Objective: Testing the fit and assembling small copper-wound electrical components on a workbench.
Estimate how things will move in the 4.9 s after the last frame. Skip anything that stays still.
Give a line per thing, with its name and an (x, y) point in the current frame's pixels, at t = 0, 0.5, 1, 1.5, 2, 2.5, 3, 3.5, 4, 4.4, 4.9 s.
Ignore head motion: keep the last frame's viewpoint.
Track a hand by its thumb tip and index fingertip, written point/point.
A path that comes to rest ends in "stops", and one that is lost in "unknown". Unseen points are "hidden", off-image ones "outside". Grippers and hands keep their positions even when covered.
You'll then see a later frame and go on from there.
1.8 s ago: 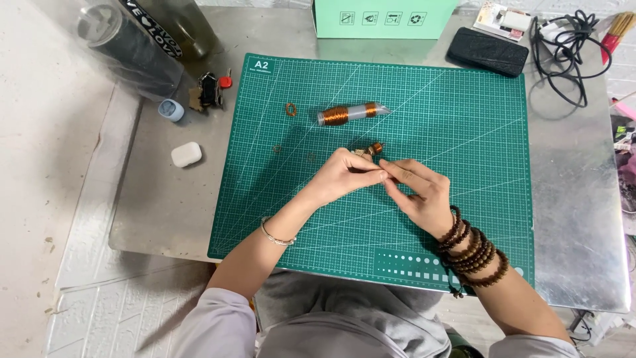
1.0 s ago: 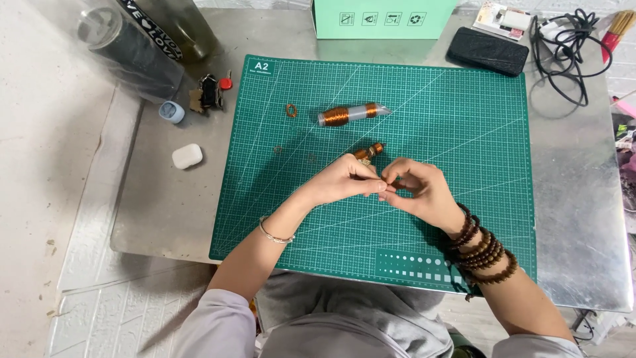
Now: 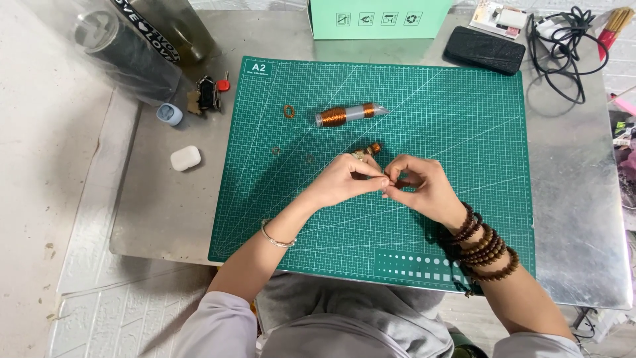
small copper wire coil: (390, 181) (391, 178) (389, 170) (388, 166) (386, 168) (385, 167) (385, 165) (385, 170) (385, 172) (386, 174) (383, 166)
left hand: (388, 185)/(394, 182) (387, 185)/(392, 181) (384, 173)/(391, 169) (381, 167)/(388, 164) (382, 166)/(391, 168) (383, 166)/(389, 170) (381, 167)/(387, 168) (381, 170)/(388, 175) (385, 171)/(389, 182) (384, 173)/(389, 182) (380, 164)/(387, 173)
right hand: (381, 190)/(390, 183) (384, 188)/(391, 178) (392, 176)/(391, 169) (391, 176)/(390, 168) (402, 167)/(398, 164) (397, 170)/(394, 154) (390, 172)/(391, 161) (387, 173)/(386, 165) (388, 177)/(385, 167) (388, 181)/(385, 171) (390, 174)/(386, 161)

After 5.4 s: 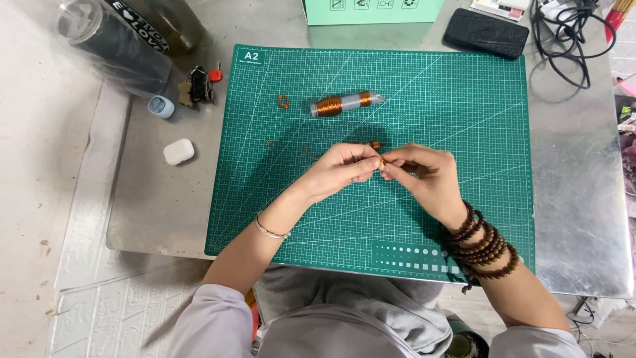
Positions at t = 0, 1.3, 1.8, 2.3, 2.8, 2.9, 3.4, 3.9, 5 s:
left hand: (378, 161)/(385, 172) (377, 155)/(382, 158) (379, 164)/(385, 172) (378, 163)/(385, 168) stops

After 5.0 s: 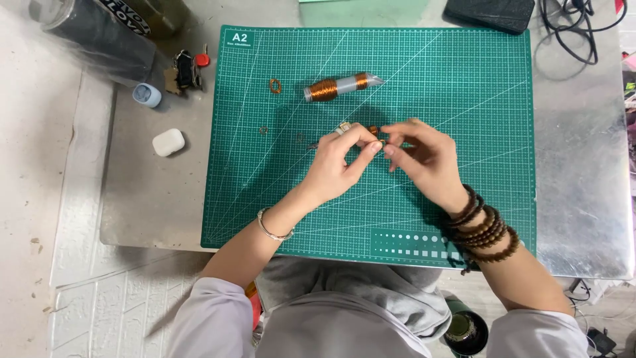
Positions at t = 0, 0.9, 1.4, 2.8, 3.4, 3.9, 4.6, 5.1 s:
left hand: (377, 144)/(380, 150) (374, 144)/(380, 148) (376, 144)/(382, 144) (382, 151)/(385, 151) (385, 159)/(388, 159) (379, 151)/(383, 149) stops
right hand: (387, 149)/(382, 130) (387, 150)/(380, 140) (386, 149)/(379, 139) (388, 154)/(384, 149) (395, 154)/(390, 157) (390, 153)/(384, 132) (381, 152)/(377, 139) (383, 153)/(379, 150)

